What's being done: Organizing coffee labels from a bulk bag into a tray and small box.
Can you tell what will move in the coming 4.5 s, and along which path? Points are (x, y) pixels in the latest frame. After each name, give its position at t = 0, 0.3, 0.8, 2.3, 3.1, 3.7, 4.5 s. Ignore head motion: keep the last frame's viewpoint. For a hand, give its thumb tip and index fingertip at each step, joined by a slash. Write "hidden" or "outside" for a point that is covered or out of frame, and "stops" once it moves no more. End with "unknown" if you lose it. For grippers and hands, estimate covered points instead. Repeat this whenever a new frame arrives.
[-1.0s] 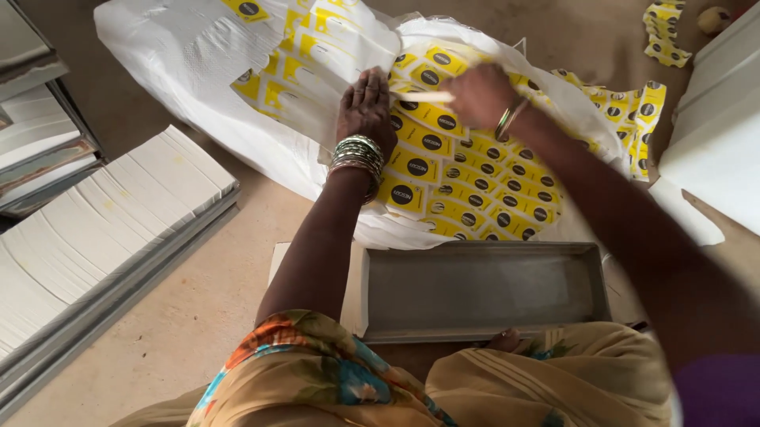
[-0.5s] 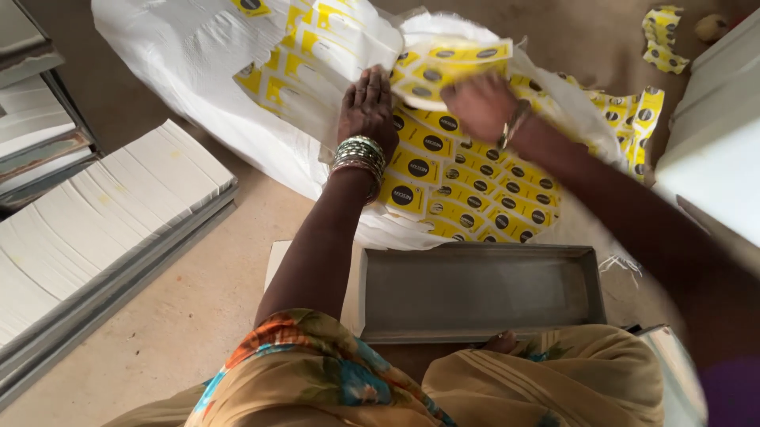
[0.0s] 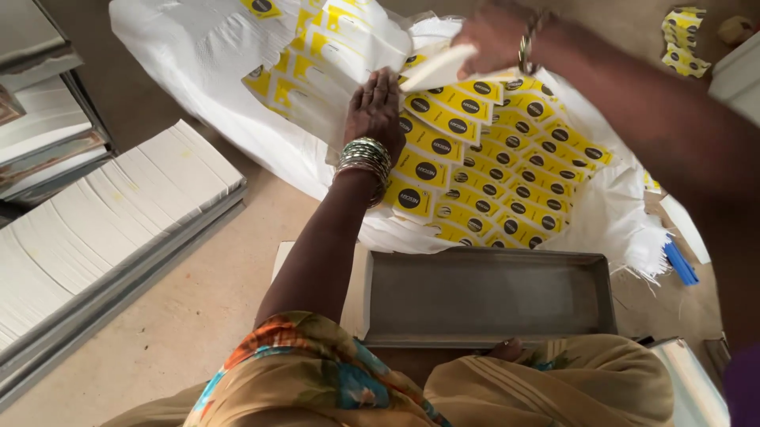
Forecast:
stack of yellow coffee labels: (442, 68) (459, 89) (457, 98) stops
right hand: (468, 81)/(460, 59) (467, 132)/(456, 104) (474, 37)/(468, 48) (452, 22)/(471, 43) unknown

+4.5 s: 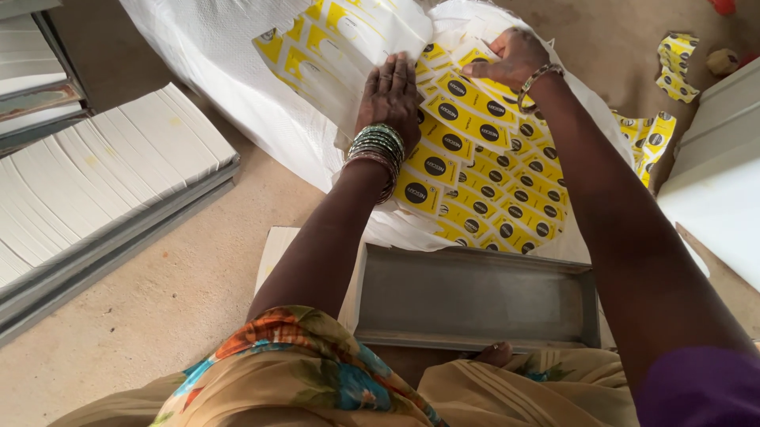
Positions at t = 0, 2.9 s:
right hand: (466, 74)/(491, 67) (717, 174)/(668, 159)

